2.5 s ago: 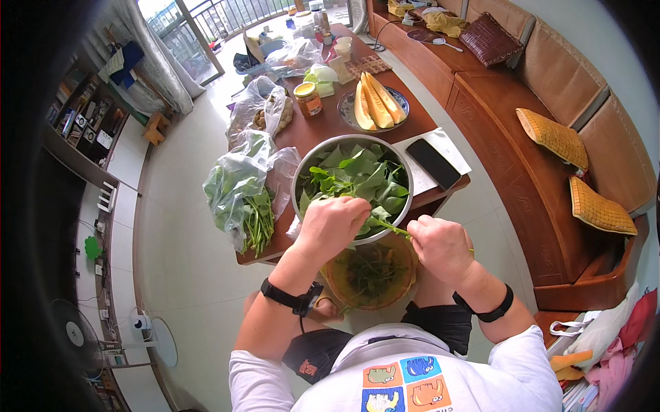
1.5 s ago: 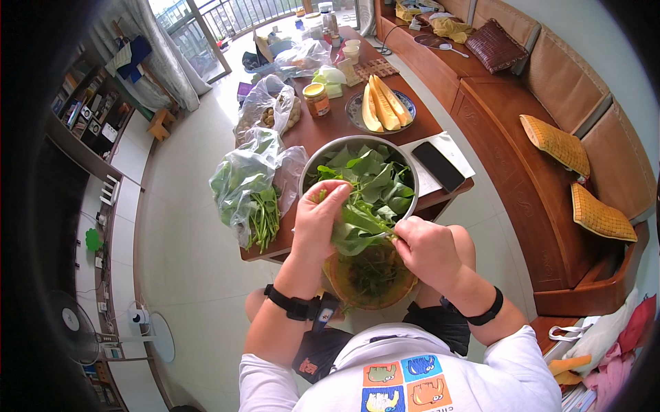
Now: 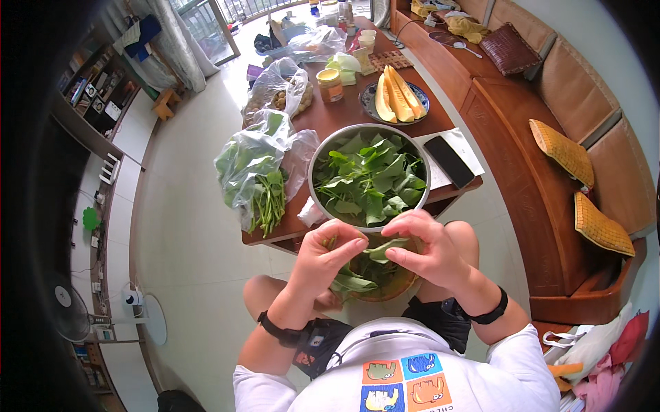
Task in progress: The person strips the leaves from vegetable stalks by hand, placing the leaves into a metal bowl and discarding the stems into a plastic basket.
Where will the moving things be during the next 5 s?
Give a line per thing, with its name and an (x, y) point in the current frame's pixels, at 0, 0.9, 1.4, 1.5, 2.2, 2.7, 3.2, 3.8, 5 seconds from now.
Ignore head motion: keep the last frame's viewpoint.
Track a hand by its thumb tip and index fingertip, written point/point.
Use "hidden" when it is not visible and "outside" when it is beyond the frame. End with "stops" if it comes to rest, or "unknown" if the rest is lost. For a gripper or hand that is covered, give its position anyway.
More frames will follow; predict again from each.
leafy green vegetable sprigs: (361, 266) (358, 269) (359, 271) (360, 272) (362, 273) (362, 273) (366, 273) (369, 265) (374, 277)
left hand: (362, 240)/(362, 236) (348, 267)/(350, 261) (356, 263)/(357, 263) (356, 263)/(358, 264) (363, 262)/(362, 264) (364, 246)/(364, 248) (367, 252)/(367, 252) (360, 261)/(359, 263) (377, 252)/(377, 252)
right hand: (390, 249)/(387, 234) (373, 261)/(373, 256) (375, 267)/(379, 263) (374, 267)/(380, 263) (376, 268)/(382, 263) (373, 253)/(371, 249) (377, 250)/(372, 248) (409, 217)/(405, 217) (392, 253)/(392, 247)

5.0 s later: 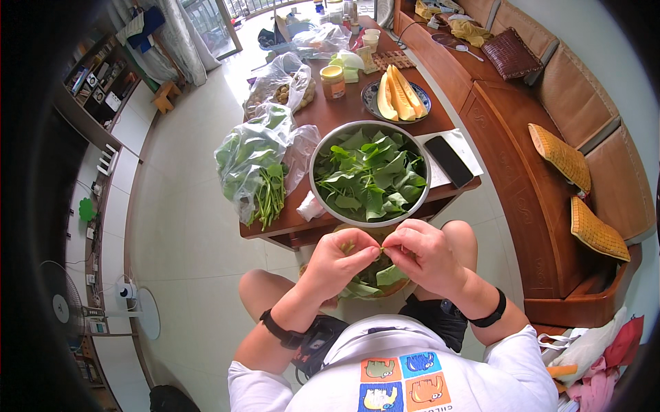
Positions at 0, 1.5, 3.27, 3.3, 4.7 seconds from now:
leafy green vegetable sprigs: (373, 272) (353, 272) (359, 271) stops
left hand: (377, 246)/(376, 247) (365, 255)/(364, 252) (349, 233)/(357, 230) (356, 237)/(361, 236) (359, 236)/(360, 236)
right hand: (391, 247)/(392, 242) (370, 187)/(365, 186) (376, 257)/(375, 256) (377, 258)/(377, 257) (372, 244)/(369, 238)

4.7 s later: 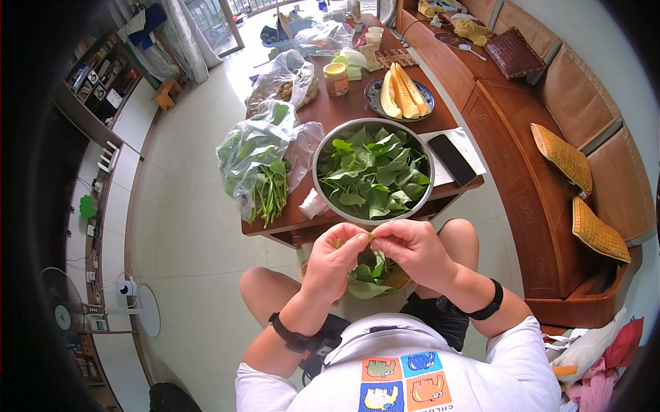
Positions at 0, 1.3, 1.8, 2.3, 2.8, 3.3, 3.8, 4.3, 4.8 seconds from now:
leafy green vegetable sprigs: (367, 272) (348, 267) (360, 267) (372, 271) (373, 265) (362, 263) (363, 265) (369, 264) (369, 262)
left hand: (362, 233)/(364, 234) (356, 246)/(355, 247) (362, 256)/(359, 250) (347, 212)/(367, 203) (345, 216)/(363, 205) (365, 238)/(366, 235) (364, 236)/(367, 237) (363, 230)/(366, 231) (370, 232)/(372, 232)
right hand: (376, 242)/(373, 236) (436, 152)/(426, 153) (387, 189)/(377, 178) (374, 247)/(378, 238) (370, 243)/(370, 234) (384, 238)/(381, 238) (379, 241)/(378, 241) (376, 239)/(374, 234) (377, 233)/(374, 228)

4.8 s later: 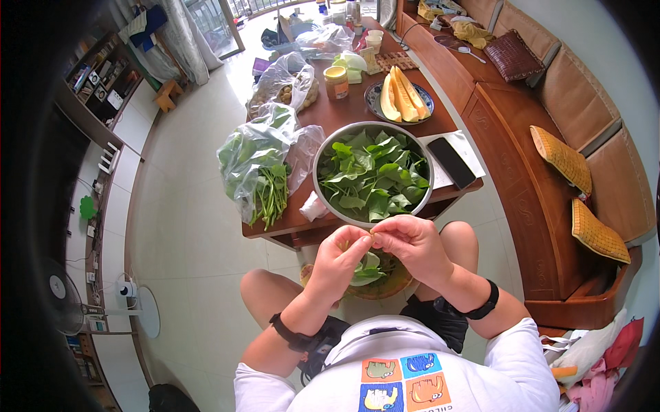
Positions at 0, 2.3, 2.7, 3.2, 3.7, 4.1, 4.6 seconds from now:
leafy green vegetable sprigs: (368, 264) (371, 253) (370, 248) (370, 246) (367, 257) (371, 245) (392, 242)
left hand: (369, 235)/(372, 235) (336, 222)/(348, 204) (355, 240)/(359, 240) (359, 239)/(360, 241) (362, 233)/(363, 232) (367, 233)/(368, 233) (378, 268)/(382, 266)
right hand: (376, 235)/(373, 231) (379, 241)/(377, 238) (387, 244)/(388, 239) (390, 245)/(385, 240) (376, 245)/(378, 237) (377, 234)/(372, 231) (402, 198)/(396, 206)

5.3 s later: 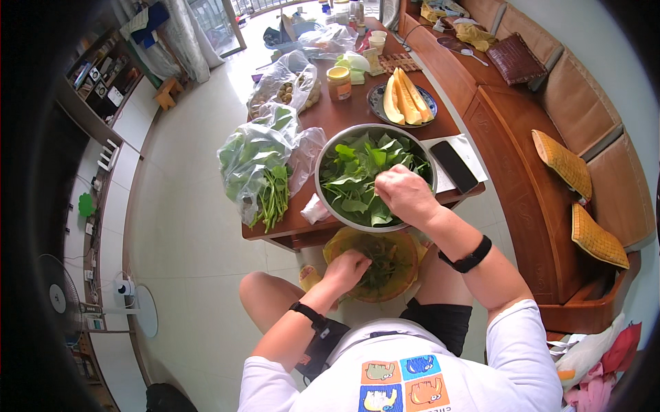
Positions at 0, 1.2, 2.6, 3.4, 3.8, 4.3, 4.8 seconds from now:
leafy green vegetable sprigs: (363, 272) (361, 248) (365, 244) (389, 234) (388, 150) (377, 173) hidden
left hand: (364, 260)/(365, 255) (344, 244)/(345, 239) (362, 241)/(362, 241) (349, 258)/(351, 257) (372, 266)/(370, 262) (362, 276)/(367, 262) (339, 248)/(335, 241)
right hand: (377, 187)/(382, 186) (376, 252)/(375, 247) (371, 245)/(369, 241) (420, 187)/(414, 193) (408, 139)/(403, 136) (385, 180)/(373, 163) (411, 183)/(404, 168)

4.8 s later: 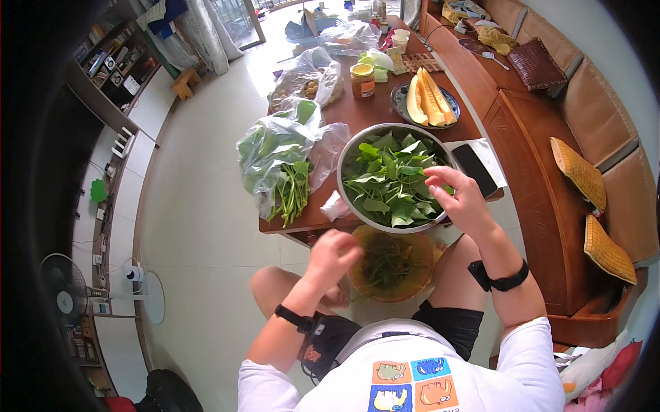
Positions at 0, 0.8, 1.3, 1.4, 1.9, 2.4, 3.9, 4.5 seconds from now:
long green stalk with leafy top: (288, 185) (282, 182) (341, 182) (354, 183) (377, 185) (389, 187) (376, 200) (387, 201)
left hand: (356, 247)/(353, 239) (276, 196)/(275, 200) (344, 242)/(339, 242) (353, 249)/(346, 246) (373, 256)/(382, 249) (396, 256)/(396, 251) (392, 244)/(383, 242) (387, 255)/(395, 248)
right hand: (433, 185)/(427, 170) (385, 244)/(381, 237) (343, 234)/(341, 236) (351, 240)/(350, 238) (392, 256)/(388, 245) (406, 257)/(402, 243) (402, 266)/(406, 257) (398, 260)/(395, 262)

